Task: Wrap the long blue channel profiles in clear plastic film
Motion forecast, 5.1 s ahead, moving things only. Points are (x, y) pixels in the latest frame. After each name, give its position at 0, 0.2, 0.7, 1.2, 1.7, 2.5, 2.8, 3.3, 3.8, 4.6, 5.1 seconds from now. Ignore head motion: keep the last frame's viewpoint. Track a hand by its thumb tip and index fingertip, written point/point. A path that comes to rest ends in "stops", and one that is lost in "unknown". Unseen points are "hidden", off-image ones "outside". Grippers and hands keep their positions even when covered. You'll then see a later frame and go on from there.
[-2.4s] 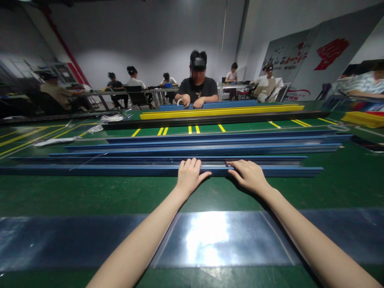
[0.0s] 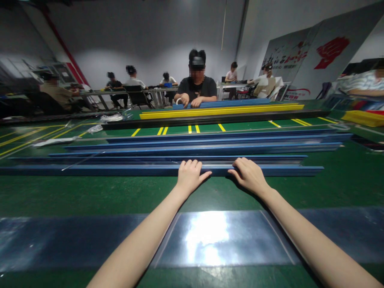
long blue channel profile: (162, 166) (162, 166) (162, 166) (162, 167) (162, 166) (160, 167) (160, 167) (166, 167) (179, 167) (183, 166) (184, 166)
left hand: (211, 172)/(200, 170) (210, 172)/(199, 170) (210, 172)/(200, 170) (210, 172)/(201, 169) (211, 172)/(201, 169) (205, 171)/(203, 169) (203, 171)/(204, 169) (208, 173)/(212, 166) (210, 174)/(205, 165) (211, 174)/(203, 168) (211, 174)/(203, 168)
right hand: (229, 170)/(233, 170) (229, 170)/(234, 170) (228, 171)/(231, 170) (221, 171)/(224, 171) (229, 172)/(228, 168) (217, 169)/(219, 172) (218, 169)/(219, 171) (228, 168)/(229, 171) (247, 168)/(246, 169) (220, 169)/(227, 169) (220, 170)/(227, 169)

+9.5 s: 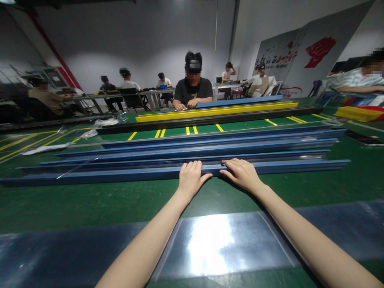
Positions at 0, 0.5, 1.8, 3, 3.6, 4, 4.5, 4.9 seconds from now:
long blue channel profile: (185, 170) (185, 170) (189, 168) (191, 169) (197, 168) (212, 167) stops
right hand: (221, 172)/(223, 167) (221, 171)/(224, 170) (225, 169)/(229, 171) (226, 171)/(229, 170) (225, 169)/(228, 169) (240, 168)/(243, 168) (231, 171)/(238, 169) (222, 170)/(225, 170)

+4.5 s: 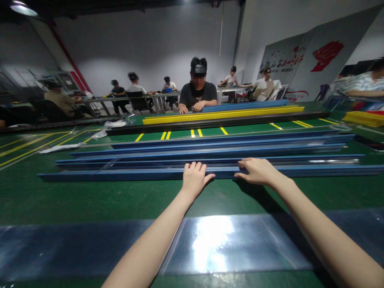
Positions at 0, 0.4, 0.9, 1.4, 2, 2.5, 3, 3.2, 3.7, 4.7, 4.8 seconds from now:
right hand: (236, 174)/(242, 172) (226, 172)/(229, 173) (232, 172)/(235, 172) (235, 172)/(237, 172) (228, 176)/(226, 173) (231, 175)/(227, 171) (231, 174)/(227, 169) (230, 175)/(226, 169) (230, 174)/(226, 168) (230, 175)/(228, 170) (230, 175)/(228, 170)

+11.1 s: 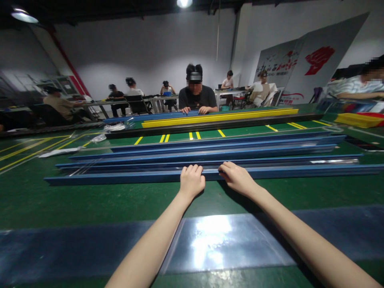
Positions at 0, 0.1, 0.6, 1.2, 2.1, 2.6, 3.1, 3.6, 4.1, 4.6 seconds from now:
long blue channel profile: (221, 171) (223, 170) (227, 170) (241, 169) (243, 169) (243, 169) (249, 169) stops
left hand: (200, 175)/(202, 174) (200, 175)/(202, 174) (205, 177)/(208, 172) (211, 176)/(205, 171) stops
right hand: (222, 173)/(220, 175) (224, 173)/(221, 175) (230, 171)/(227, 175) (249, 171)/(244, 172) (234, 175)/(237, 173) (233, 173)/(236, 174) (241, 172)/(243, 173) (230, 175)/(231, 172) (227, 176)/(225, 171) (228, 176)/(225, 170)

